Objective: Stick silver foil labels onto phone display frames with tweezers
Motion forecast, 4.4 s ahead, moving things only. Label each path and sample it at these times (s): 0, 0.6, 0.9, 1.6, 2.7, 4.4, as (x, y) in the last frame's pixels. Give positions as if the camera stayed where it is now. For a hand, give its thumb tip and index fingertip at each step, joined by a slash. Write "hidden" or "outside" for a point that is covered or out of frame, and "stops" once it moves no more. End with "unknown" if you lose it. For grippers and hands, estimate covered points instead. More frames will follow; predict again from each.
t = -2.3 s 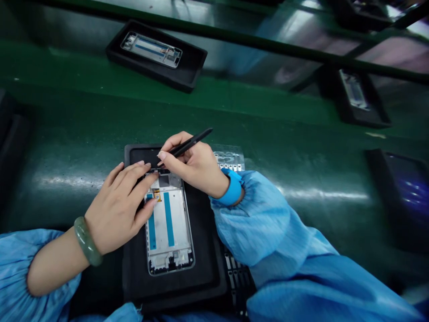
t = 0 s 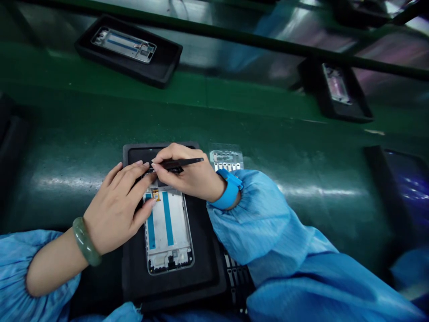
black tweezers: (177, 164) (164, 153) (170, 152) (158, 170) (202, 130) (287, 127)
left hand: (152, 200)/(157, 175) (152, 198)/(155, 175) (152, 199)/(155, 175) (152, 199)/(153, 178) (150, 198)/(157, 178) (145, 189)/(151, 175)
right hand: (157, 165)/(157, 165) (149, 160)/(148, 157) (154, 159)/(153, 157) (152, 165)/(147, 165) (178, 132)/(181, 137) (330, 101)/(275, 117)

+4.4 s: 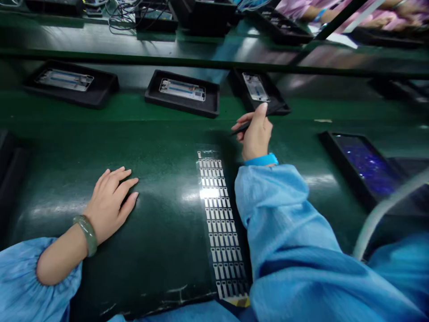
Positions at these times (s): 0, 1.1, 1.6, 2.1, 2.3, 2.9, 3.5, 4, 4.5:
black tweezers: (243, 128) (233, 145) (235, 142) (274, 97) (267, 98) (241, 106) (233, 122) (223, 141) (173, 168)
black foam tray with phone display frame: (259, 91) (259, 91) (259, 91) (259, 91) (250, 86) (240, 91) (214, 166) (164, 211) (167, 230)
small silver foil label: (199, 155) (199, 155) (209, 152) hidden hidden hidden hidden (190, 152) (142, 183)
left hand: (133, 194)/(138, 181) (208, 202)/(211, 186) unknown
right hand: (263, 106)/(233, 122) (223, 140)/(223, 142) (226, 137)/(225, 136) (276, 101)/(274, 96) (252, 110)/(249, 106) (246, 109)/(240, 100) (214, 207)/(198, 195) (255, 111)/(225, 131) (155, 175)/(166, 166)

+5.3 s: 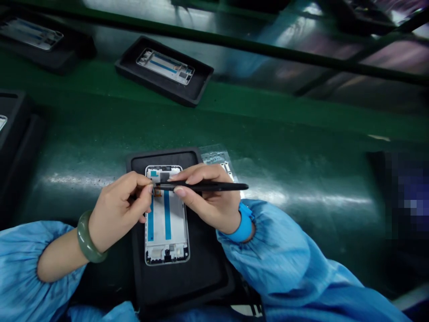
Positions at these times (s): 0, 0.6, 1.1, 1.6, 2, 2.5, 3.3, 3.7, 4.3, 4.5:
black tweezers: (201, 187) (219, 159) (202, 145) (194, 157) (189, 159) stops
small silver foil label: (153, 186) (172, 172) (162, 157) (156, 169) (158, 171) stops
left hand: (150, 189)/(151, 192) (150, 190)/(150, 174) (148, 192)/(154, 180) (147, 190)/(152, 182) (146, 190)/(152, 182) (145, 190)/(152, 182) (146, 190)/(151, 182) (146, 190)/(151, 182) (145, 192)/(156, 180) (146, 191)/(157, 180)
right hand: (175, 190)/(189, 182) (194, 159)/(206, 158) (182, 145)/(190, 145) (171, 163)/(177, 159) (168, 162)/(174, 161) (167, 164)/(172, 161) stops

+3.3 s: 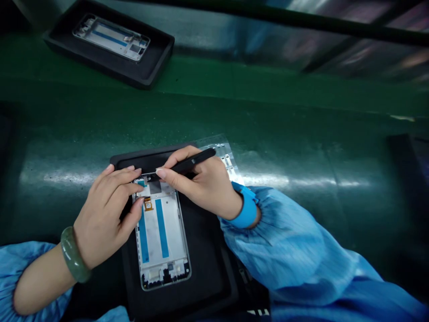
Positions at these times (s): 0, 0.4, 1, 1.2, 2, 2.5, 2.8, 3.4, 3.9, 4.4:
black tweezers: (184, 165) (184, 164) (183, 165) (183, 164) (197, 157) (198, 154) (196, 153) (184, 159) (177, 156) (176, 161)
left hand: (138, 199)/(142, 190) (137, 199)/(143, 190) (136, 201)/(148, 187) (138, 200)/(149, 187) (137, 200)/(151, 183) stops
right hand: (158, 172)/(166, 166) (159, 171)/(166, 166) (159, 172)/(165, 167) (158, 174)/(164, 166) (166, 163)/(174, 157) (167, 159)/(177, 154) (166, 160)/(176, 155) (157, 166)/(163, 159) (154, 163)/(158, 159) (153, 167)/(157, 161)

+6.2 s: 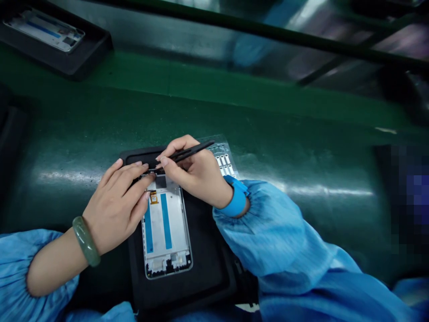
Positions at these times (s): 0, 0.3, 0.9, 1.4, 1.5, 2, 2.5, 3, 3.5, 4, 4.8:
black tweezers: (182, 156) (184, 156) (184, 156) (182, 157) (182, 157) (182, 157) (185, 155) (188, 154) (185, 158) (187, 159) (182, 173)
right hand: (161, 161)/(164, 159) (161, 161)/(165, 159) (161, 162)/(165, 159) (159, 162)/(162, 159) (159, 162)/(162, 159) (159, 163)/(162, 159) (161, 160)/(165, 158) (162, 160)/(167, 156) (162, 163)/(165, 160) (163, 164)/(166, 161) (158, 177)/(159, 174)

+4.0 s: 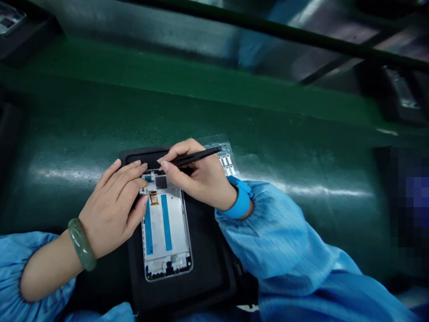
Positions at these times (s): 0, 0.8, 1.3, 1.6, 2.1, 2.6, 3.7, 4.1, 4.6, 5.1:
black tweezers: (188, 159) (184, 174) (185, 172) (188, 163) (186, 164) (187, 167) (186, 160) stops
right hand: (163, 164)/(167, 162) (159, 177)/(159, 174) (159, 175)/(161, 171) (162, 167)/(164, 161) (161, 167)/(162, 163) (162, 171)/(162, 166) (161, 165)/(164, 162) (161, 167)/(162, 164) stops

